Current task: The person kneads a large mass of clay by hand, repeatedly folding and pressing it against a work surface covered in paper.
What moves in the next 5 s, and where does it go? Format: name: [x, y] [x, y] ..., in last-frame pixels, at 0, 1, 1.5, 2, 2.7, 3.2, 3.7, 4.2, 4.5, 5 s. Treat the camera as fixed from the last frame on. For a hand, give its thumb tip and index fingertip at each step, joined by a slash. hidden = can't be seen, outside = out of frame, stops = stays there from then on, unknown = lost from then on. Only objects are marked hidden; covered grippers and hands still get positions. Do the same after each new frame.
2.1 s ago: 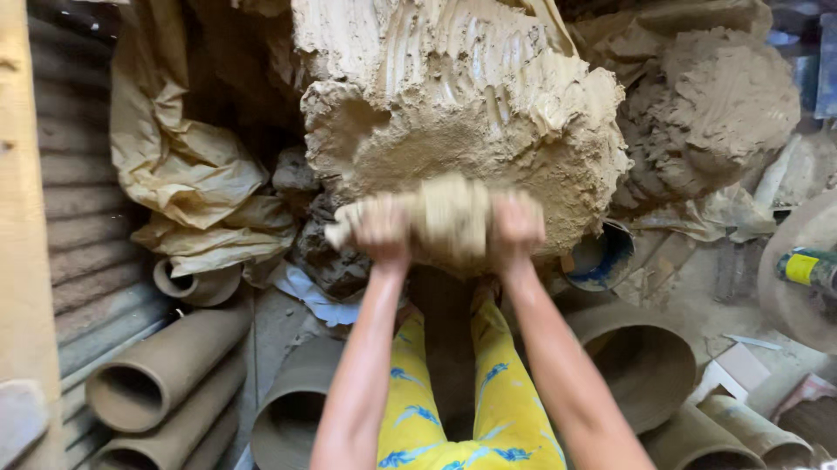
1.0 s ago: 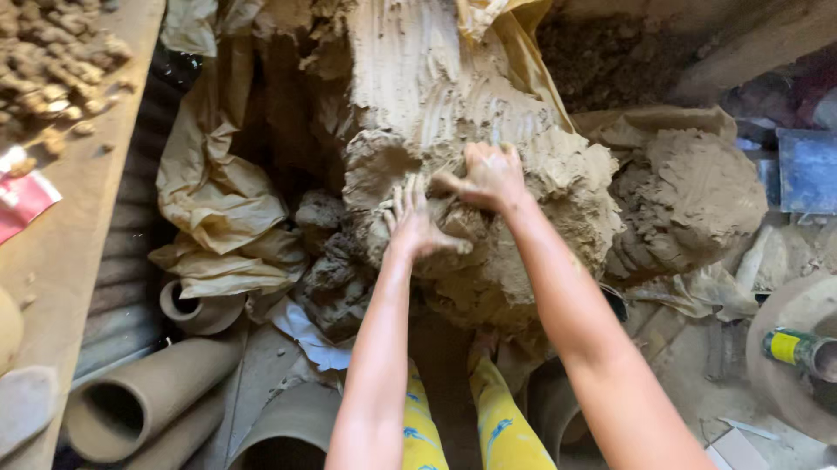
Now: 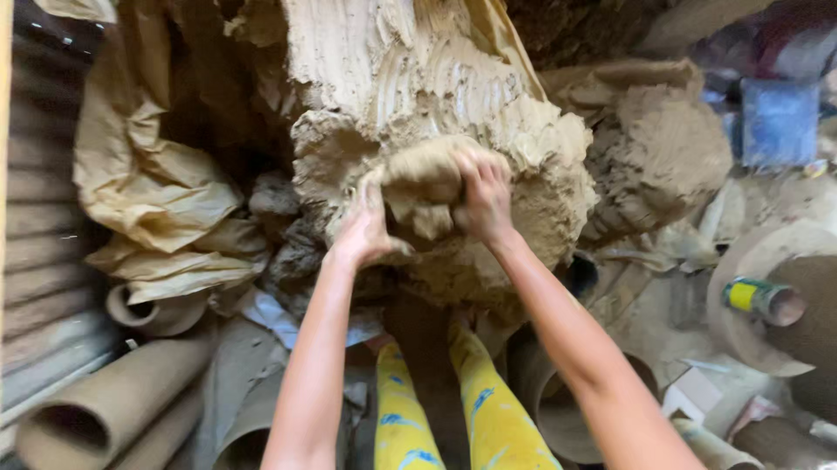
lump of wet tan clay: [425, 185] [415, 187] [419, 236] [403, 233] [405, 290] [407, 165] [397, 147] [404, 140] [416, 154] [401, 146]
left hand: [407, 248]/[375, 170] [379, 175]/[373, 169] [415, 274]/[398, 177] [372, 238]/[378, 210] [368, 285]/[371, 280] [365, 176]/[367, 136] [396, 155]/[356, 119] [400, 162]/[344, 104] [438, 206]/[375, 146] [456, 215]/[386, 158]
right hand: [462, 191]/[459, 156] [451, 159]/[443, 140] [440, 300]/[452, 250] [431, 239]/[436, 199] [458, 292]/[455, 295] [454, 187]/[466, 125] [408, 188]/[400, 176] [436, 235]/[445, 222] [679, 227]/[680, 221] outside

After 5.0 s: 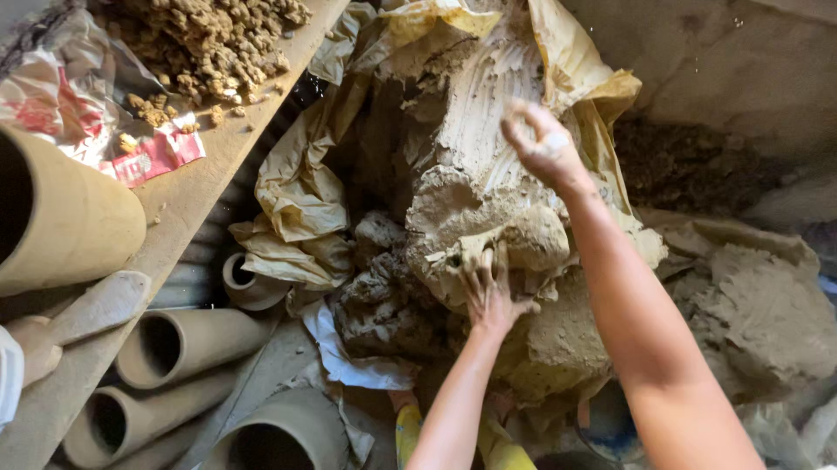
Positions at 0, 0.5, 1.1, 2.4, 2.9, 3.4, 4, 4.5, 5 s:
lump of wet tan clay: [513, 245] [505, 300] [518, 235] [516, 240] [500, 328] [493, 285] [484, 372] [519, 251] [519, 253]
left hand: [539, 313]/[498, 251] [499, 346]/[487, 281] [478, 225]/[482, 221] [478, 222]/[485, 209] [474, 355]/[487, 288] [464, 257]/[469, 254] [460, 351]/[469, 345] [465, 293]/[438, 236] [552, 259]/[495, 191]
right hand: [525, 111]/[526, 95] [504, 363]/[541, 288] [545, 225]/[547, 218] [543, 232]/[542, 230] [490, 378]/[552, 336] [526, 302]/[534, 279] [535, 394]/[543, 391] [499, 262]/[495, 234] [534, 194]/[546, 212]

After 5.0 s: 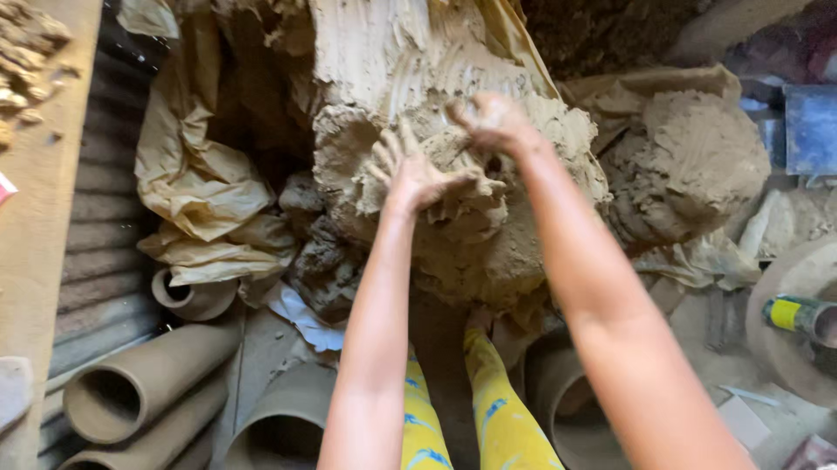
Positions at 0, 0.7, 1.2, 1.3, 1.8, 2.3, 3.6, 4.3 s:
lump of wet tan clay: [447, 180] [432, 191] [440, 183] [446, 232] [425, 225] [437, 156] [431, 181] [425, 215]
left hand: [483, 178]/[400, 112] [392, 178]/[395, 169] [432, 241]/[401, 158] [441, 272]/[410, 182] [410, 236]/[409, 207] [396, 153]/[391, 136] [387, 169]/[392, 161] [413, 235]/[372, 195]
right hand: [445, 106]/[467, 120] [457, 167]/[454, 133] [461, 189]/[473, 153] [470, 258]/[484, 213] [467, 235]/[460, 194] [462, 135]/[462, 123] [455, 163]/[448, 144] [484, 200]/[472, 187]

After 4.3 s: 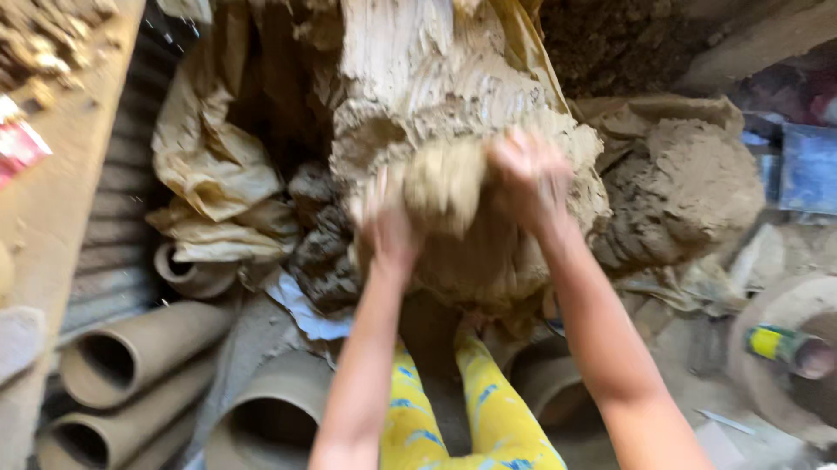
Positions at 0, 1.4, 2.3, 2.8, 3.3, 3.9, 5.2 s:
lump of wet tan clay: [447, 189] [462, 168] [445, 168] [451, 157] [457, 117] [453, 125] [448, 130]
left hand: [432, 210]/[395, 167] [437, 169]/[412, 144] [425, 201]/[418, 151] [406, 139]/[409, 139] [444, 124]/[418, 101] [436, 132]/[406, 113] [428, 131]/[408, 94]
right hand: [508, 177]/[497, 163] [712, 250]/[686, 232] [468, 237]/[494, 143] [481, 135]/[484, 126] [416, 207]/[447, 159] [421, 195]/[416, 180] [440, 61]/[470, 23]

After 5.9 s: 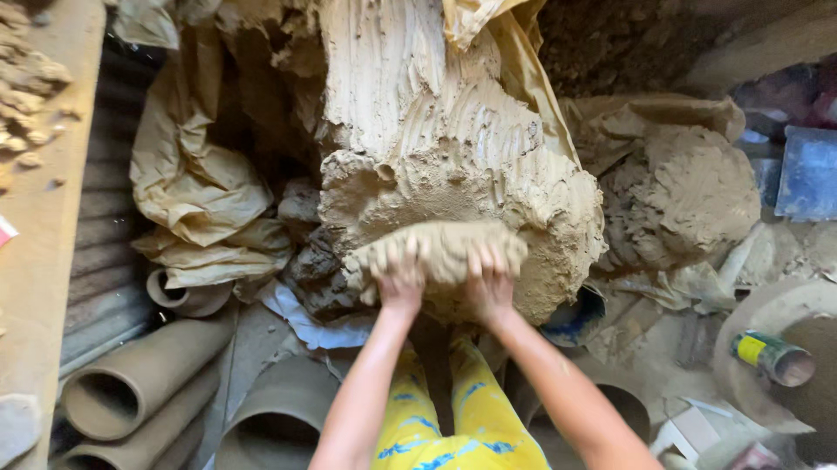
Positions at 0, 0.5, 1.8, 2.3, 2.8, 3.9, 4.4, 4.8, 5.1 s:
lump of wet tan clay: [442, 251] [444, 170] [453, 212] [445, 327] [429, 218] [437, 202] [429, 155] [426, 141] [441, 172]
left hand: [417, 251]/[422, 234] [420, 191]/[407, 148] [402, 198]/[407, 196] [435, 348]/[403, 295] [398, 208]/[392, 178] [397, 193]/[394, 177] [412, 159]/[387, 132] [408, 154]/[386, 116] [411, 181]/[394, 138]
right hand: [459, 259]/[469, 236] [485, 158]/[483, 143] [485, 206]/[498, 205] [498, 325]/[482, 318] [447, 201]/[443, 202] [472, 155]/[460, 160] [483, 157]/[473, 148] [443, 160]/[443, 158] [534, 217]/[544, 199]

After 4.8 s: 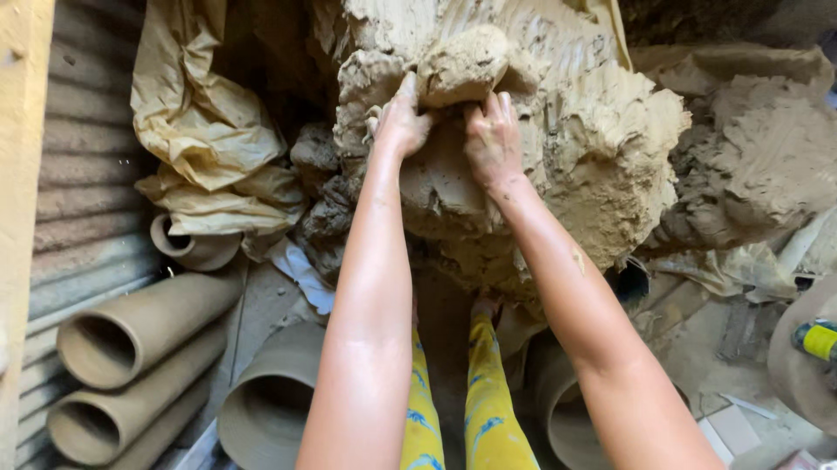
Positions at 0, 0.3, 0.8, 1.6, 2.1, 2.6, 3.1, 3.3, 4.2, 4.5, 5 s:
lump of wet tan clay: [455, 104] [470, 143] [451, 164] [469, 212] [479, 190] [485, 184] [461, 239] [465, 225] [471, 255] [460, 261] [471, 168]
left hand: [432, 120]/[410, 75] [435, 152]/[417, 100] [440, 146]/[421, 98] [472, 271]/[439, 171] [426, 175]/[435, 151] [442, 209]/[431, 159] [438, 277]/[438, 218] [434, 224]/[442, 191] [465, 301]/[460, 200] [429, 258]/[444, 224] [427, 150]/[432, 145]
right hand: [475, 126]/[475, 124] [587, 193]/[602, 171] outside [482, 251]/[509, 159] [520, 167]/[522, 137] [517, 190]/[534, 162] [467, 309]/[519, 222] [479, 234]/[507, 193] [501, 311]/[516, 272] [450, 314]/[508, 241] [512, 150]/[514, 144]

